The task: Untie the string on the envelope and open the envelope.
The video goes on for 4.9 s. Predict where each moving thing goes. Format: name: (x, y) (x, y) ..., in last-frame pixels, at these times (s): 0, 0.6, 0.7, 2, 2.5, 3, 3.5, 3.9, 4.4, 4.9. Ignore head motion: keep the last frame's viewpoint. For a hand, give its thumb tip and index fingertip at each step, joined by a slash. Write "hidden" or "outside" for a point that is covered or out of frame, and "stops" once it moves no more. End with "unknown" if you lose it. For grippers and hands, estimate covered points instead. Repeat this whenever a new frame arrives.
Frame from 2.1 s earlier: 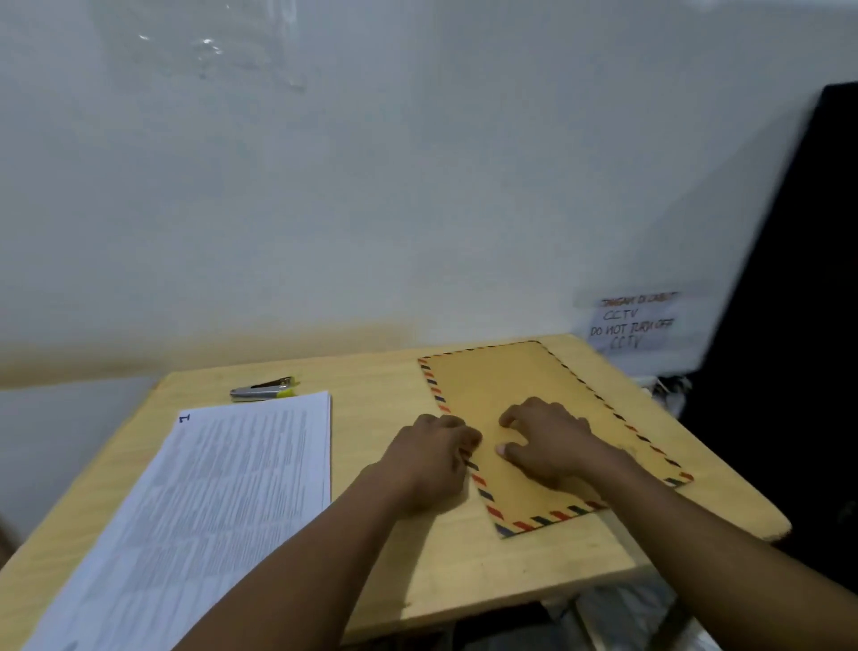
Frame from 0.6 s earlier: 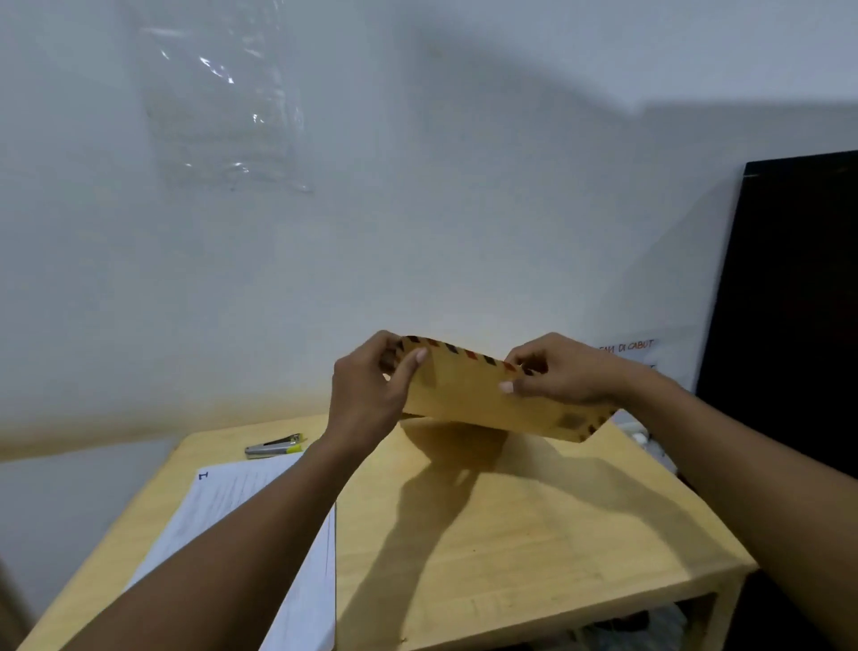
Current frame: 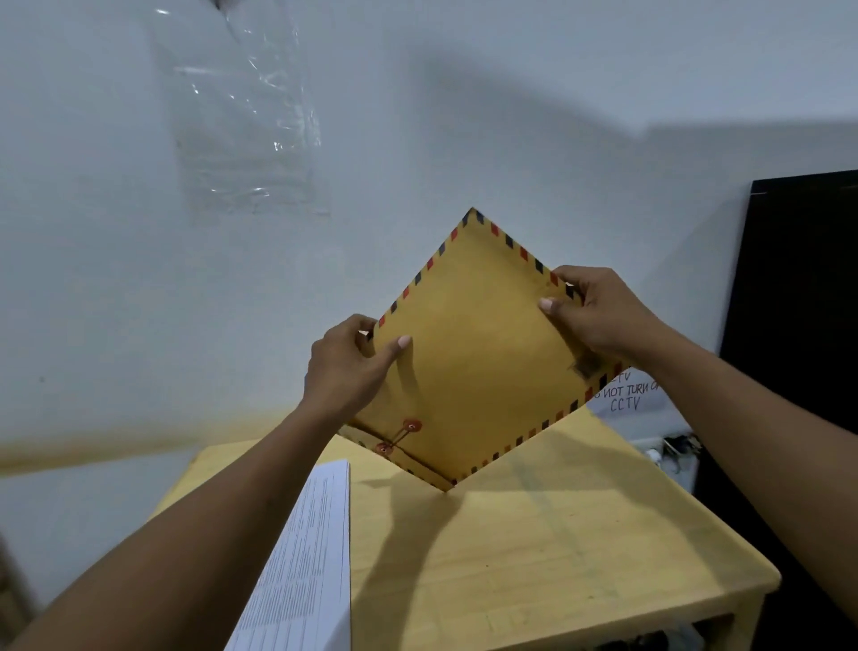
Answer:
brown airmail envelope with string closure: (476, 352) (490, 463) (488, 493) (495, 613) (496, 608) stops
left hand: (408, 331)/(379, 319) (436, 484)/(402, 473) (449, 514)/(414, 499) (443, 502)/(433, 485) (429, 499)/(426, 486) (418, 495)/(427, 486) (424, 495)/(432, 489) stops
right hand: (539, 296)/(531, 287) (568, 441)/(569, 443) (571, 483)/(578, 487) (460, 478)/(465, 486) (434, 455)/(431, 464) (450, 494)/(462, 490) (483, 489)/(495, 490) (432, 411)/(422, 417) (450, 457)/(453, 448) (432, 459)/(435, 457)

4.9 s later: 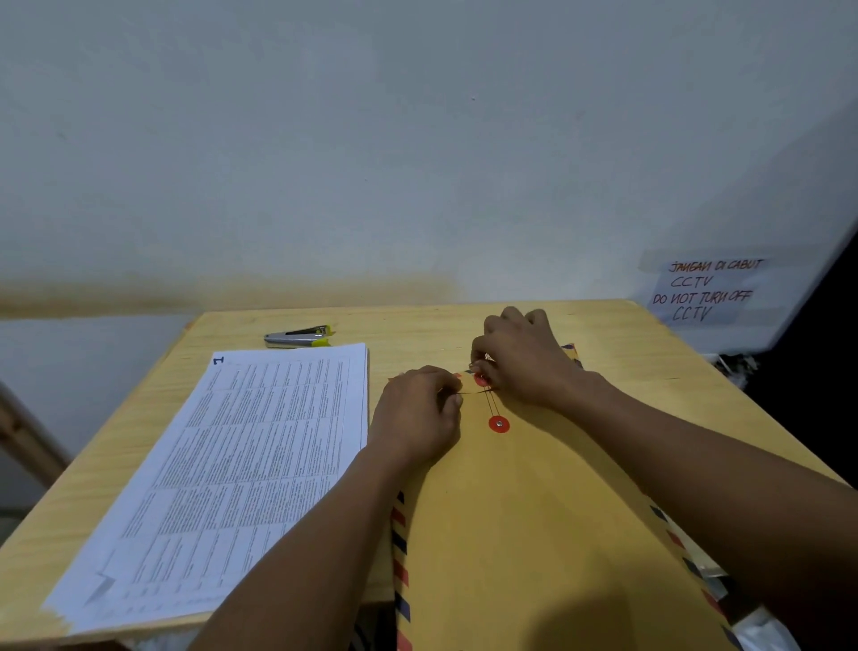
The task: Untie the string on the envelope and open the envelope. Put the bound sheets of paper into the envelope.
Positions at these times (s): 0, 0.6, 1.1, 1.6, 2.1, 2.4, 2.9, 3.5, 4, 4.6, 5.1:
brown airmail envelope with string closure: (534, 514) (532, 512) (531, 515) (532, 516) (524, 492) (507, 477) (506, 420) (184, 320) (107, 412) (112, 394) (99, 403)
stack of printed white sheets: (248, 459) (248, 459) (248, 459) (248, 459) (248, 459) (248, 459) (248, 459) (248, 459) (248, 459) (288, 476) (278, 494)
left hand: (460, 394)/(461, 382) (457, 395)/(461, 395) (459, 394)/(469, 388) (458, 394)/(467, 385) (433, 342)/(457, 340) (449, 326)/(451, 311) (425, 219)/(429, 219) (321, 350)/(287, 302) (205, 442)/(227, 414) (160, 441)/(147, 444) (192, 441)/(162, 416)
right hand: (470, 356)/(472, 354) (586, 405)/(595, 409) (485, 350)/(487, 361) (525, 418)/(531, 427) (531, 321)/(527, 299) (556, 312)/(550, 324) (591, 210)/(577, 216) (339, 331)/(337, 322) (265, 415)/(272, 399) (319, 378)/(331, 358) (325, 408)/(351, 383)

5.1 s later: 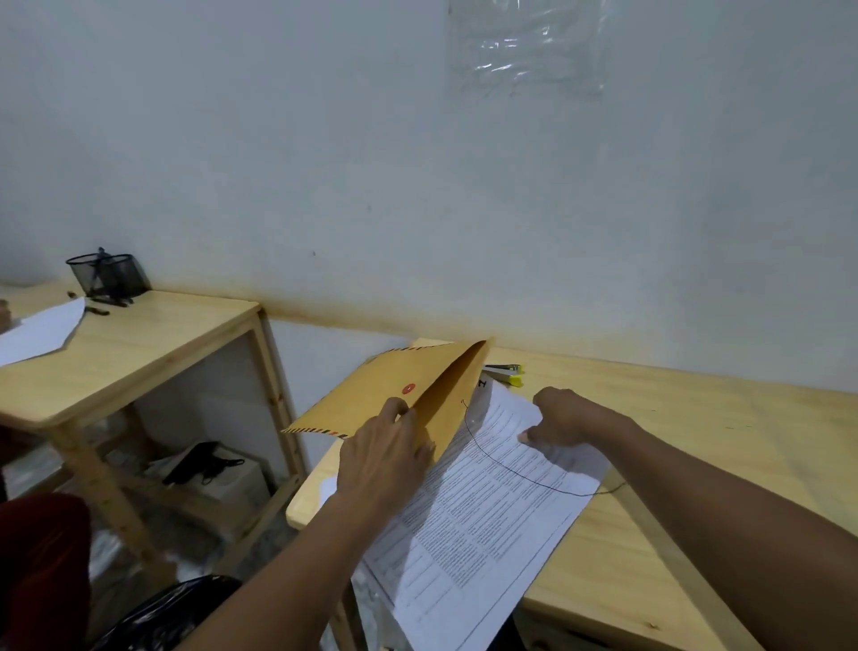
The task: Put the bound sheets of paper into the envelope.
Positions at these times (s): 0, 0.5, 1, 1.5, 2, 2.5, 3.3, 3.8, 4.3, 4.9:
brown airmail envelope with string closure: (382, 389) (400, 386) (414, 384) (408, 388) (410, 385) (408, 388) (410, 398) stops
stack of printed white sheets: (476, 497) (616, 472) (750, 332) (658, 365) (703, 332) (647, 332) (575, 396) (535, 408) (509, 407) (497, 411)
left hand: (433, 432)/(412, 408) (463, 430)/(438, 410) (483, 433)/(453, 405) (477, 436)/(448, 412) (494, 455)/(451, 407) (475, 428)/(459, 416) (510, 475)/(486, 421) (488, 461)/(477, 421) (488, 470)/(474, 430) (520, 469)/(481, 422)
right hand: (520, 435)/(542, 419) (710, 423)/(704, 415) outside (778, 354)/(745, 310) (833, 319)/(772, 293) (788, 342)/(743, 318) (668, 380)/(636, 364) (590, 393)/(578, 390) (536, 407)/(531, 403) (537, 378)/(522, 384)

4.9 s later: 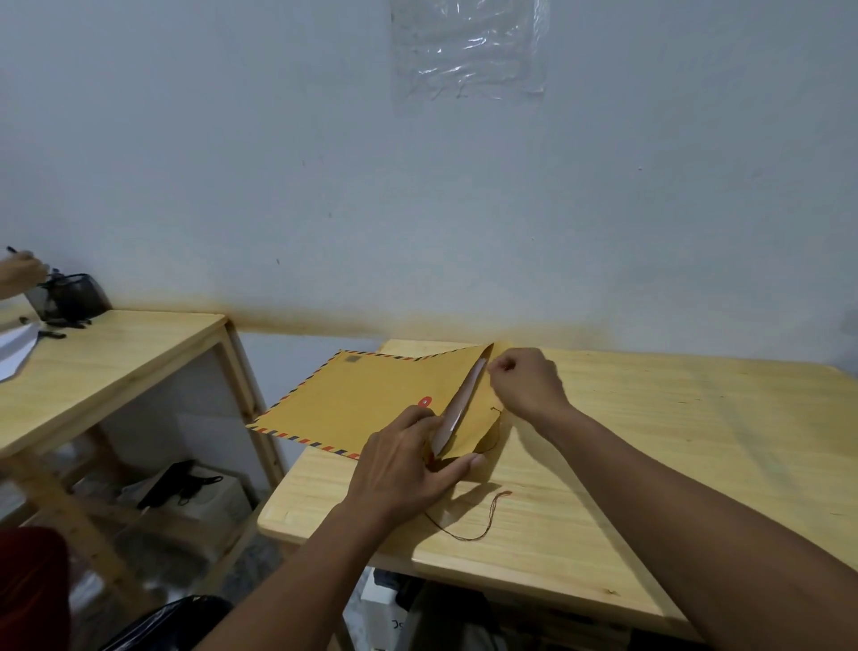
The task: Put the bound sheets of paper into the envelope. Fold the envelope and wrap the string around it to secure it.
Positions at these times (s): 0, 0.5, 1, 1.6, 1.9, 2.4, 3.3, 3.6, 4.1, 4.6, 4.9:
brown airmail envelope with string closure: (375, 399) (380, 398) (417, 411) (588, 440) (671, 471) (650, 456) (629, 445) (628, 445) (631, 444) (638, 452) (642, 454)
left hand: (483, 456)/(447, 415) (496, 457)/(461, 430) (556, 460)/(520, 447) (764, 510)/(756, 487) (818, 605)/(842, 579) (657, 519)/(623, 509) (697, 537)/(619, 493) (700, 536)/(617, 484) (702, 543)/(613, 495) (677, 561)/(618, 515) (647, 560)/(610, 512)
right hand: (498, 368)/(485, 375) (488, 420)/(487, 404) (563, 403)/(542, 392) (786, 459)/(756, 435) outside (711, 465)/(709, 469) (638, 469)/(643, 469) (619, 466)/(623, 467) (667, 474)/(674, 473) (744, 584)/(745, 588) (672, 556)/(671, 564)

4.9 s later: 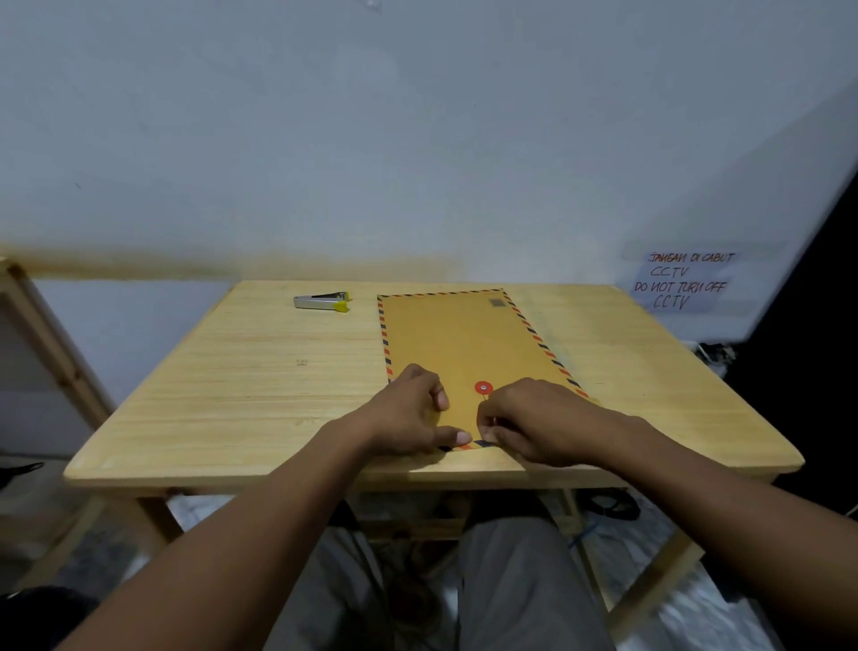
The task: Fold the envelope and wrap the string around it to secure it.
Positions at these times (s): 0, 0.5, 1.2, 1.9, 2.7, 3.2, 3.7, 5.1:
brown airmail envelope with string closure: (466, 354) (462, 353) (466, 353) (468, 355) (474, 362) (508, 258) (498, 196) (466, 348)
left hand: (468, 438)/(444, 408) (489, 430)/(445, 412) (511, 419)/(452, 402) (484, 437)/(453, 417) (409, 482)/(427, 455) (374, 247)/(396, 233) outside (314, 310)/(311, 305)
right hand: (483, 429)/(484, 436) (458, 383)/(464, 380) (490, 375)/(496, 375) (498, 432)/(491, 434) (568, 500)/(557, 452) (614, 190)/(606, 181) (588, 125)/(598, 87) (441, 335)/(444, 318)

